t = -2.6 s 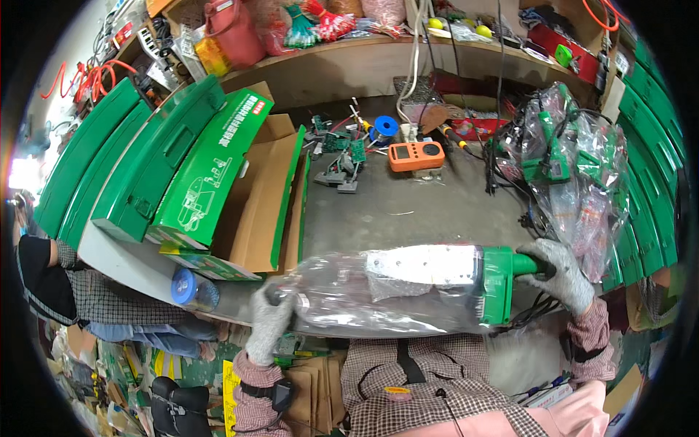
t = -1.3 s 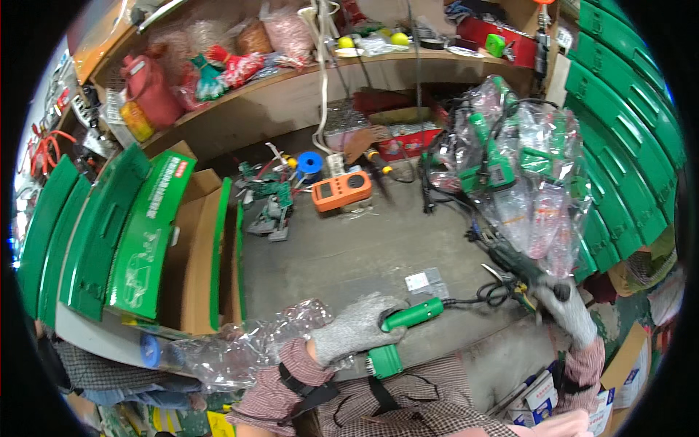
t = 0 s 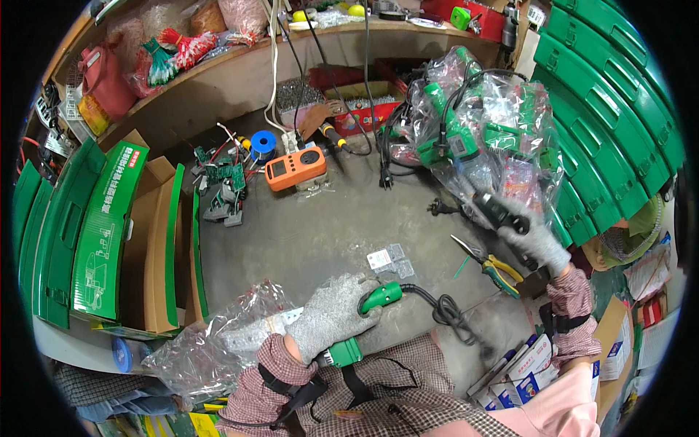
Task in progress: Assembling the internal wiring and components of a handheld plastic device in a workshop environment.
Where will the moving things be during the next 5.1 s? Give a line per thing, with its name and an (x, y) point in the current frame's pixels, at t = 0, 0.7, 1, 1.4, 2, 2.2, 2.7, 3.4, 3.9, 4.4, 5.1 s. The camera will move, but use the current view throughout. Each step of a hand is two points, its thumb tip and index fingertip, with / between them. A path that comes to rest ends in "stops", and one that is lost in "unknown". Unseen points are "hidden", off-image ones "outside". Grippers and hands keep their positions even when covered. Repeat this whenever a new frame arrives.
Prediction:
green pipe welder with silver heating plate: (333, 333) (335, 326) (337, 322) (349, 330) (349, 330) (333, 329) (333, 330) (331, 320) (335, 318) (334, 320) (326, 335)
black corded electric screwdriver: (502, 215) (474, 193) (503, 183) (507, 223) (523, 209) (504, 226) (449, 256) (443, 269) (468, 239) (471, 248) (447, 346)
green L-shaped housing cover: (358, 315) (357, 309) (358, 304) (357, 317) (357, 317) (354, 309) (354, 312) (351, 305) (356, 302) (350, 308) (343, 316)
green pipe welder wrapped in clear plastic: (461, 142) (414, 176) (407, 196) (416, 204) (411, 190) stops
bundled black power cord: (450, 315) (438, 324) (438, 326) (433, 331) (433, 331) (433, 331) (433, 331) (433, 331) (433, 331) (433, 331) (425, 339)
left hand: (378, 313)/(377, 289) (381, 310)/(382, 283) (385, 308)/(382, 274) (401, 219)/(424, 186) (392, 248)/(392, 222) (387, 308)/(377, 281) (388, 310)/(384, 285) (386, 309)/(385, 278) (391, 303)/(385, 276) (394, 304)/(384, 275) (390, 298)/(383, 273)
right hand: (502, 235)/(497, 198) (518, 179)/(451, 162) (515, 176)/(491, 143) (493, 242)/(482, 210) (552, 220)/(513, 191) (538, 220)/(487, 200) (465, 299)/(400, 273) (463, 264)/(376, 246) (529, 252)/(455, 239) (491, 291)/(429, 255) (547, 359)/(433, 312)

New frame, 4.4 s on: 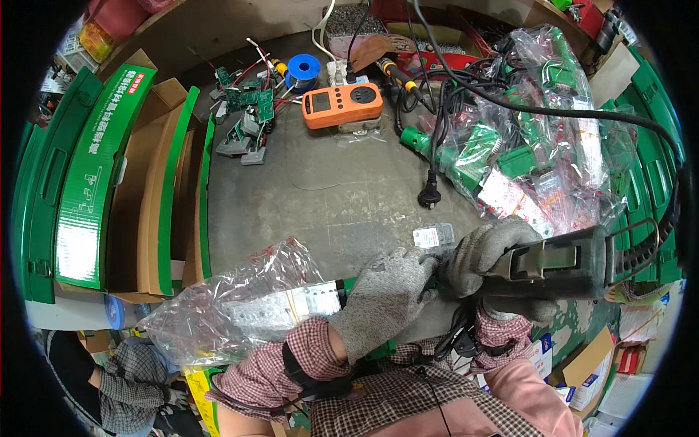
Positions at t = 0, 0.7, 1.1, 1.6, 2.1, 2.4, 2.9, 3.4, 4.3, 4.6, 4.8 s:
green pipe welder with silver heating plate: (371, 321) (356, 334) (342, 337) (344, 337) (351, 342) (358, 342) (360, 340) (351, 333) (360, 331) (354, 337) (357, 353)
black corded electric screwdriver: (541, 268) (514, 407) outside (408, 427) (498, 382) (483, 405) (475, 406) (527, 338) (433, 200) (433, 189) (453, 189)
green L-shaped housing cover: (391, 304) (379, 311) (367, 315) (367, 315) (372, 318) (378, 320) (381, 317) (365, 314) (376, 309) (369, 315) (371, 330)
left hand: (429, 292)/(426, 258) (426, 285)/(424, 254) (417, 288)/(412, 259) (420, 284)/(413, 263) (415, 289)/(408, 262) (418, 290)/(407, 263) (420, 292)/(414, 262) (373, 305)/(360, 264) (388, 282)/(388, 246) (391, 286)/(388, 253) (386, 292)/(383, 254)
right hand: (543, 320)/(495, 261) (582, 433)/(533, 393) outside/(341, 363) outside/(340, 363) (539, 406)/(457, 368) outside/(417, 393) (459, 433)/(405, 377) (573, 419)/(539, 281) (449, 215)/(410, 171) (467, 177)/(411, 150) (488, 155)/(428, 138)

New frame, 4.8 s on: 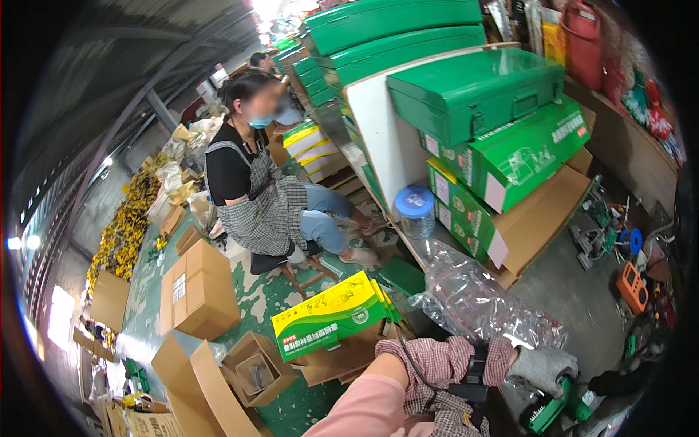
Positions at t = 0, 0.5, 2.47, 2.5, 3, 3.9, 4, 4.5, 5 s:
green pipe welder with silver heating plate: (555, 404) (546, 391) (536, 383) (548, 372) (546, 379) (542, 392) (541, 392) (544, 395) (545, 396)
black corded electric screwdriver: (623, 380) (602, 418) (588, 427) (582, 420) (605, 416) hidden hidden hidden hidden
green L-shaped housing cover: (561, 402) (554, 389) (542, 382) (550, 373) (551, 380) (553, 392) stops
left hand: (552, 397)/(570, 379) (530, 384)/(550, 361) (541, 379)/(560, 360) (548, 374)/(566, 355) (569, 369)/(587, 350) (524, 383)/(559, 358) (523, 387)/(556, 357) (526, 390)/(558, 362) (530, 389)/(561, 362)

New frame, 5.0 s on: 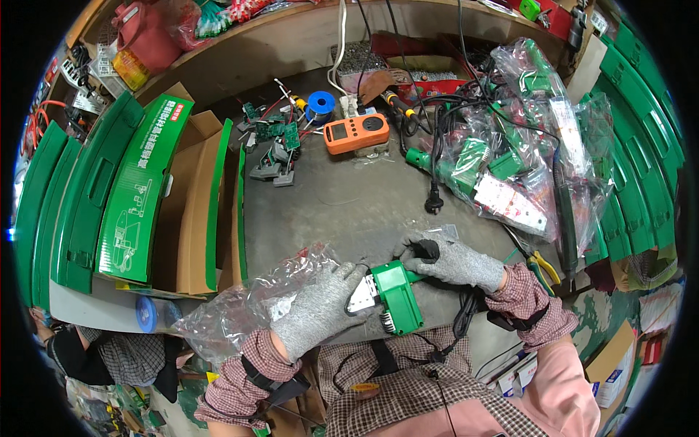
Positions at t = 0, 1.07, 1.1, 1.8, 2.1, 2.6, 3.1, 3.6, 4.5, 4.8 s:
left hand: (371, 313)/(366, 265) (370, 316)/(366, 267) (371, 316)/(366, 267) (369, 314)/(365, 265) (367, 313)/(362, 265) (368, 320)/(359, 266) (396, 339)/(379, 266) (397, 340)/(376, 267) (393, 338)/(382, 274) (386, 344)/(387, 328)
right hand: (408, 269)/(402, 254) (407, 272)/(401, 259) (408, 273)/(403, 259) (404, 269)/(399, 257) (406, 268)/(400, 253) (414, 277)/(408, 262) (424, 297)/(413, 279) (417, 271)/(412, 262) (430, 288)/(412, 258) (428, 286)/(412, 257)

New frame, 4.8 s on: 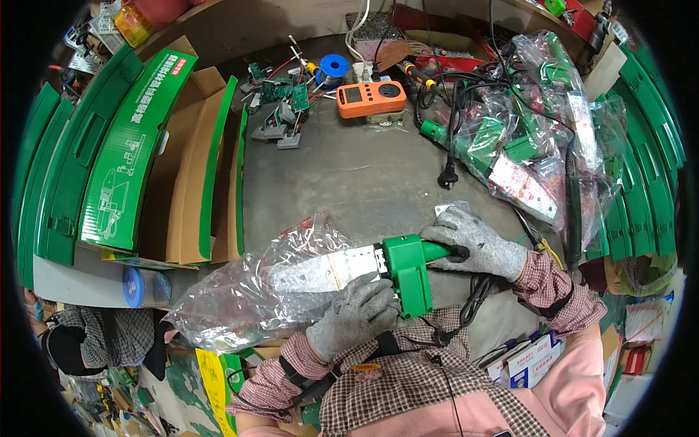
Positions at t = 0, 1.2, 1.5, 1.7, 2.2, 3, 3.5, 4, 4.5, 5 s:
green L-shaped housing cover: (413, 262) (410, 254) (376, 162) (366, 158) stops
bundled black power cord: (477, 295) (477, 295) (477, 295) (477, 295) (477, 295) (477, 295) (479, 305) (508, 330) (471, 193) (480, 195)
left hand: (389, 323)/(392, 307) (368, 324)/(387, 306) (364, 316)/(375, 276) (381, 303)/(377, 252) (397, 313)/(396, 234) (394, 284)/(399, 225) (392, 262)/(401, 224) (386, 261)/(391, 226) (391, 316)/(409, 258) (395, 319)/(401, 251)
right hand: (436, 264)/(422, 232) (430, 258)/(417, 217) (402, 179)/(402, 146) (391, 176)/(392, 143) (478, 381)/(456, 353) (432, 321)/(422, 301) (488, 329)/(490, 324) (509, 344)/(498, 323) (488, 201)/(490, 162) (575, 230)/(590, 212)

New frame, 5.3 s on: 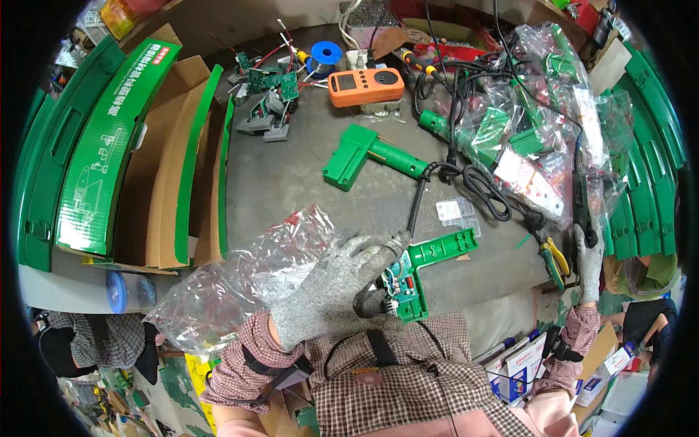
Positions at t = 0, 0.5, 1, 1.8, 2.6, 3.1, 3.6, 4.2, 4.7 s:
black corded electric screwdriver: (582, 205) (600, 224) (557, 258) (545, 239) (550, 270) (535, 267) (540, 273) (529, 269) (541, 284)
left hand: (385, 317)/(400, 239) (391, 319)/(398, 238) (390, 318)/(400, 235) (384, 310)/(391, 230) (388, 316)/(392, 231) (386, 313)/(392, 234) (388, 312)/(394, 236) (385, 316)/(392, 238) (412, 323)/(408, 237)
right hand: (579, 229)/(591, 212) (632, 254)/(600, 158) (609, 294)/(597, 181) (583, 225)/(536, 186) (573, 290)/(537, 256) (570, 261)/(537, 241) (566, 286)/(525, 257) (557, 284)/(507, 256) (557, 321)/(509, 234)

